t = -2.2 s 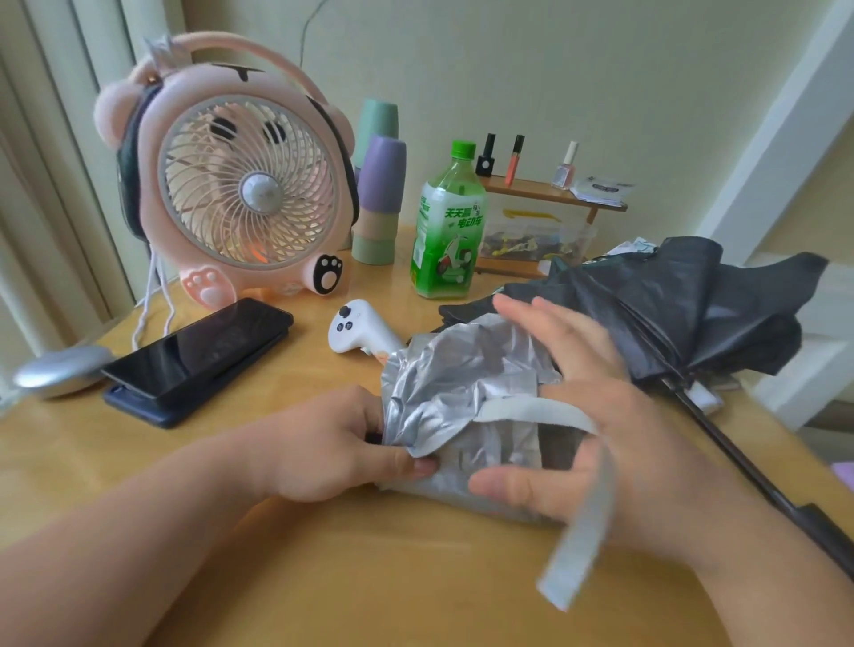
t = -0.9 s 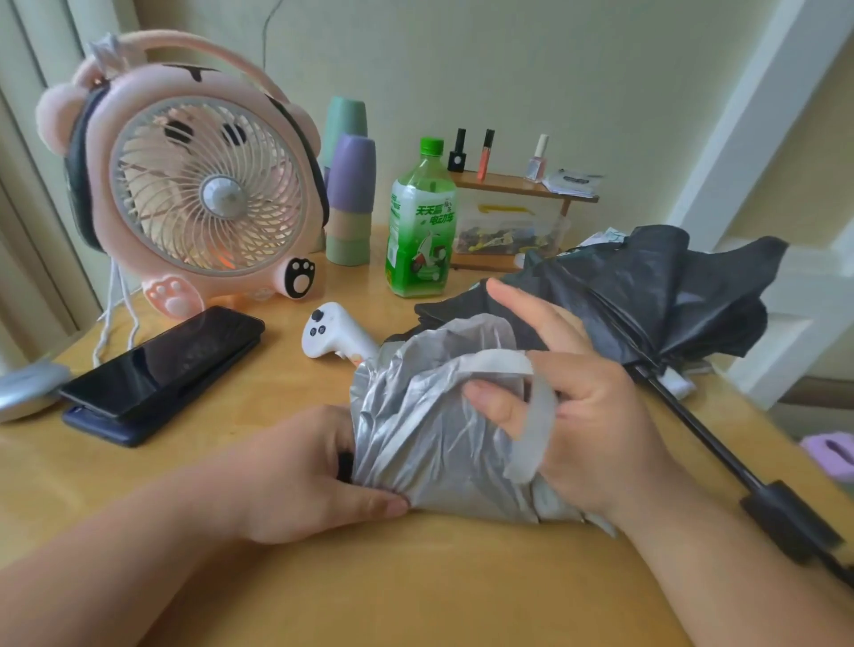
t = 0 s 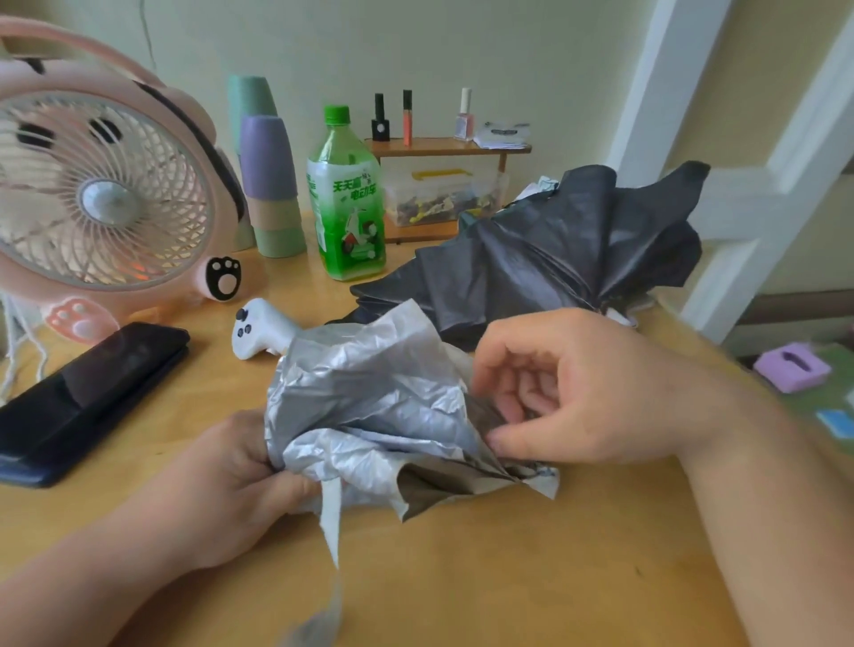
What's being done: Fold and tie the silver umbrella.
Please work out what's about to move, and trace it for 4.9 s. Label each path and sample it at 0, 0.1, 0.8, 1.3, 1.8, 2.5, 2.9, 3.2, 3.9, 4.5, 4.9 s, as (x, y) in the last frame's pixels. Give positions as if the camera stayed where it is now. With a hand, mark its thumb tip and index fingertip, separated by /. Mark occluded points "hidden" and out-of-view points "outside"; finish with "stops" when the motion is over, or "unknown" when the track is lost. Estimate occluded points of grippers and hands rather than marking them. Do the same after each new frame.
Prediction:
silver folding umbrella: (400, 420) (401, 422) (393, 427) (399, 420) (385, 413) (381, 418) (389, 423) (377, 435) (398, 417) (390, 425) (393, 422)
left hand: (337, 479)/(362, 507) (360, 463)/(375, 498) (350, 473)/(353, 501) (340, 459)/(340, 460) (353, 480)/(332, 498) (356, 473)/(338, 485) (345, 459)/(325, 488) (354, 470)/(327, 494) (338, 418)/(319, 484) (368, 476)/(329, 451) (385, 376)/(320, 273)
right hand: (487, 447)/(478, 402) (488, 456)/(469, 399) (495, 323)/(527, 309) (459, 411)/(442, 411) (429, 341)/(436, 363) (408, 334)/(421, 349) (386, 370)/(370, 319) (334, 308)/(359, 356) (420, 253)/(406, 259) (396, 343)/(405, 290) (409, 317)/(405, 275)

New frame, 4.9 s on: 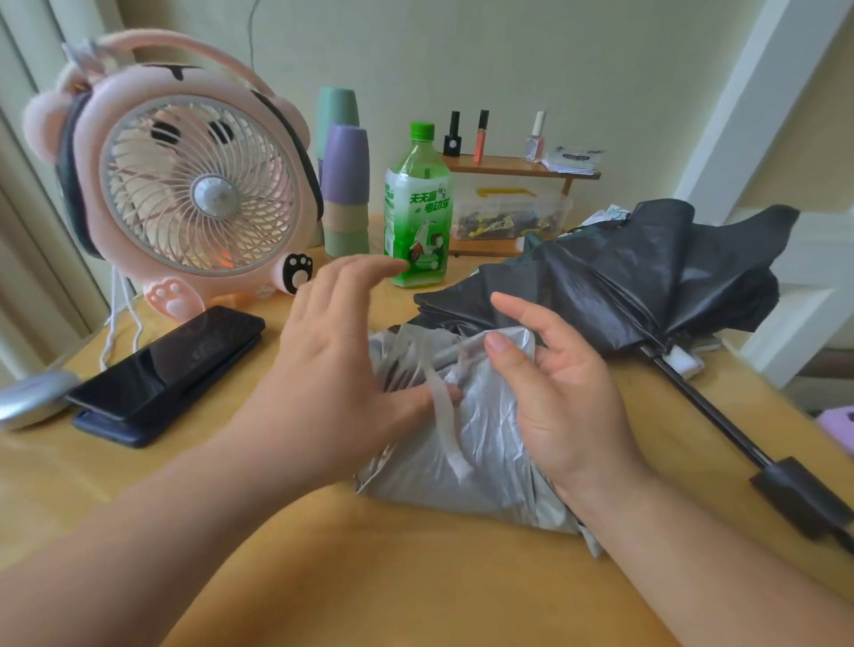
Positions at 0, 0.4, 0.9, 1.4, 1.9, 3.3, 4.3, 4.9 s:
silver folding umbrella: (467, 434) (459, 431) (450, 421) (463, 423) (470, 425) (470, 424) (475, 449) (479, 396)
left hand: (467, 389)/(412, 284) (472, 338)/(454, 372) (418, 515)/(389, 390) (430, 401)/(389, 403) (432, 412)/(427, 416) (424, 380)/(414, 402) (442, 462)/(429, 386) (452, 458)/(481, 366)
right hand: (490, 334)/(491, 294) (455, 376)/(492, 294) (470, 361)/(461, 345) (488, 346)/(473, 346) (494, 349)/(474, 346) (487, 350)/(463, 359) (481, 470)/(491, 462) (469, 411)/(467, 420)

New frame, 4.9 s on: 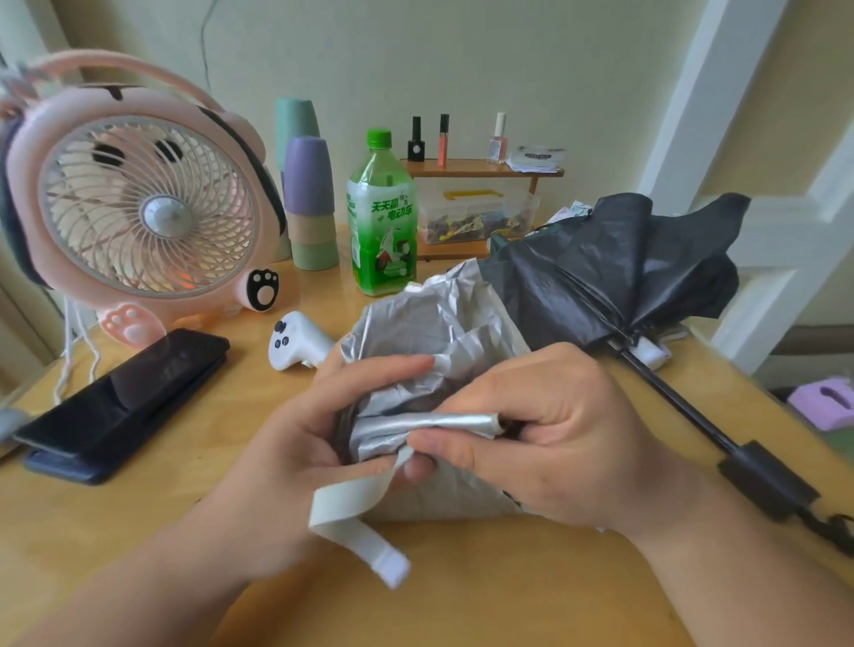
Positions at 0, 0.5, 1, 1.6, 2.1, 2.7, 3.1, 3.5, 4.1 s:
silver folding umbrella: (434, 407) (464, 406) (466, 417) (457, 411) (439, 384) (440, 400) (445, 405) (429, 424) (471, 434)
left hand: (413, 471)/(435, 376) (425, 446)/(405, 437) (427, 475)/(386, 461) (433, 475)/(408, 458) (405, 435)/(385, 427) (406, 387)/(392, 387) (420, 372)/(397, 368) (386, 350)/(328, 358) (464, 486)/(457, 446)
right hand: (422, 424)/(422, 433) (554, 304)/(534, 297) (568, 475)/(502, 364) (472, 291)/(445, 212) (429, 272)/(450, 281) (503, 168)/(513, 216) (452, 415)/(532, 312) (451, 430)/(545, 336) (513, 462)/(614, 341)

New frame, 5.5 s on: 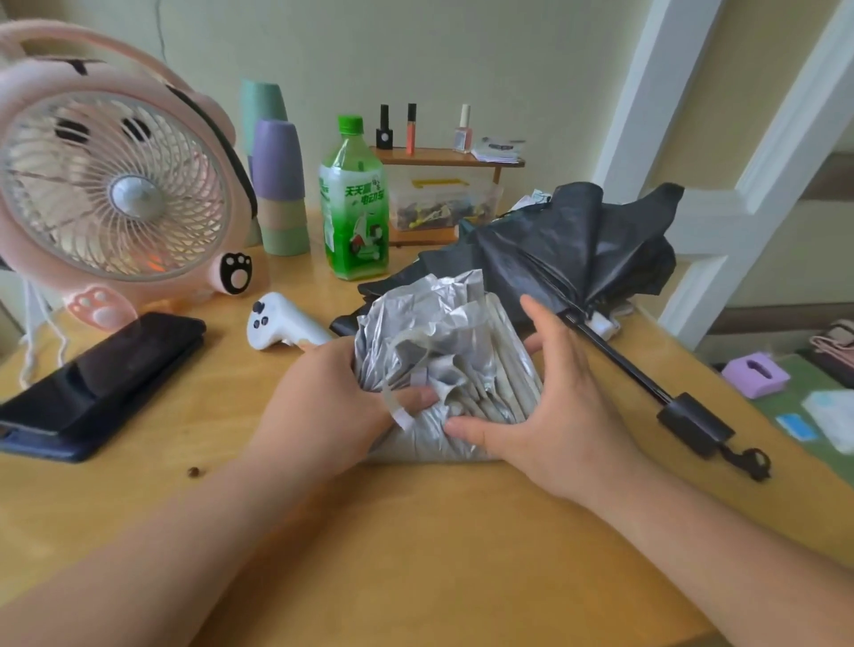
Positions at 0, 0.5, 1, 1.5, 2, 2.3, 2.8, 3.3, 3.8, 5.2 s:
silver folding umbrella: (443, 374) (445, 365) (473, 391) (470, 400) (473, 384) (478, 391) (476, 390) (475, 389) (455, 376) (462, 402)
left hand: (435, 389)/(398, 385) (435, 393)/(406, 370) (462, 443)/(445, 380) (457, 441)/(439, 373) (450, 419)/(429, 365) (449, 415)/(429, 370) (453, 425)/(434, 365) (448, 401)/(425, 361) (443, 402)/(409, 340) (415, 438)/(412, 369)
right hand: (444, 433)/(523, 289) (439, 380)/(486, 224) (510, 380)/(499, 269) (488, 341)/(467, 241) (487, 270)/(488, 159) (488, 314)/(493, 209) (465, 250)/(474, 155) (543, 279)/(554, 231) (460, 448)/(522, 260) (495, 401)/(523, 258)

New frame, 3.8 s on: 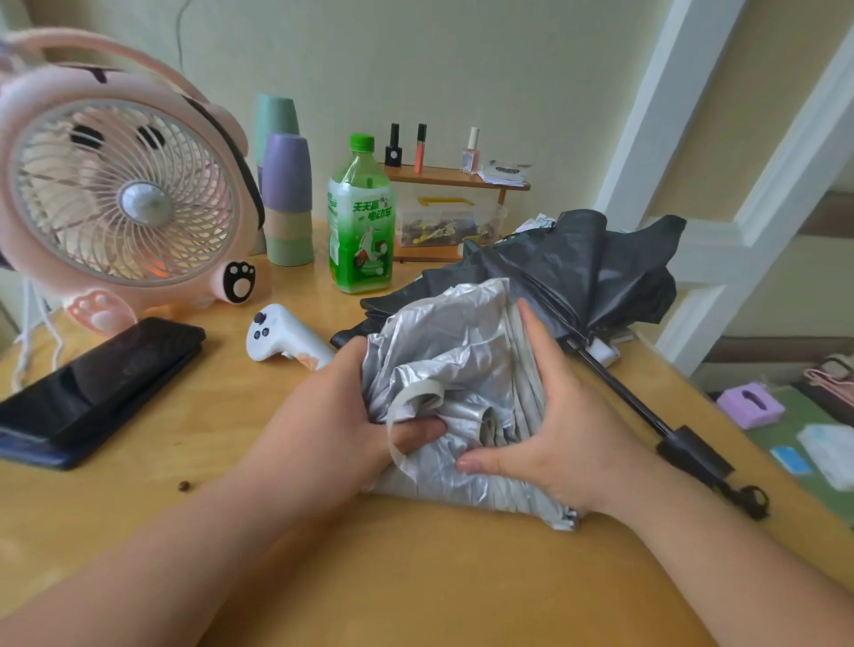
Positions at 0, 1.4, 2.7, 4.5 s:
silver folding umbrella: (456, 400) (463, 428) (465, 428) (434, 426)
left hand: (443, 426)/(411, 361) (412, 462)/(414, 392) (407, 473)/(406, 383) (419, 472)/(401, 383)
right hand: (458, 475)/(528, 287) (498, 431)/(530, 286) (530, 414)/(492, 327) (384, 315)/(390, 210)

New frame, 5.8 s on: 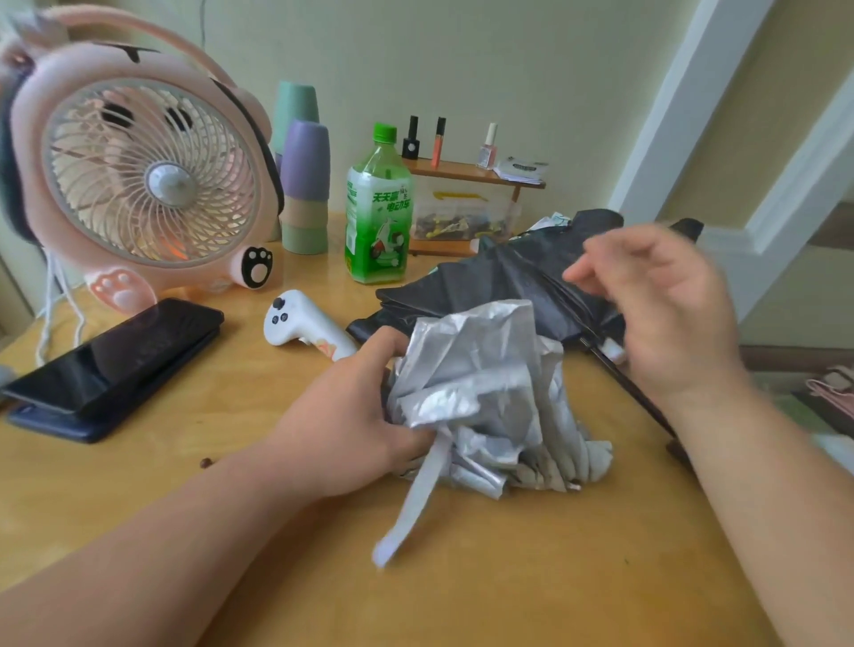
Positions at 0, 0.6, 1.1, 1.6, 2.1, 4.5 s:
silver folding umbrella: (483, 400) (474, 409) (475, 410) (456, 410) (464, 421) (464, 393)
left hand: (438, 433)/(419, 375) (446, 436)/(415, 311) (471, 437)/(452, 374) (450, 449)/(418, 390) (418, 425)/(392, 388) (433, 432)/(424, 414)
right hand: (590, 244)/(577, 244) (474, 482)/(569, 319) (474, 478)/(521, 301) (462, 466)/(469, 379) (471, 544)/(467, 549) (585, 369)/(556, 301)

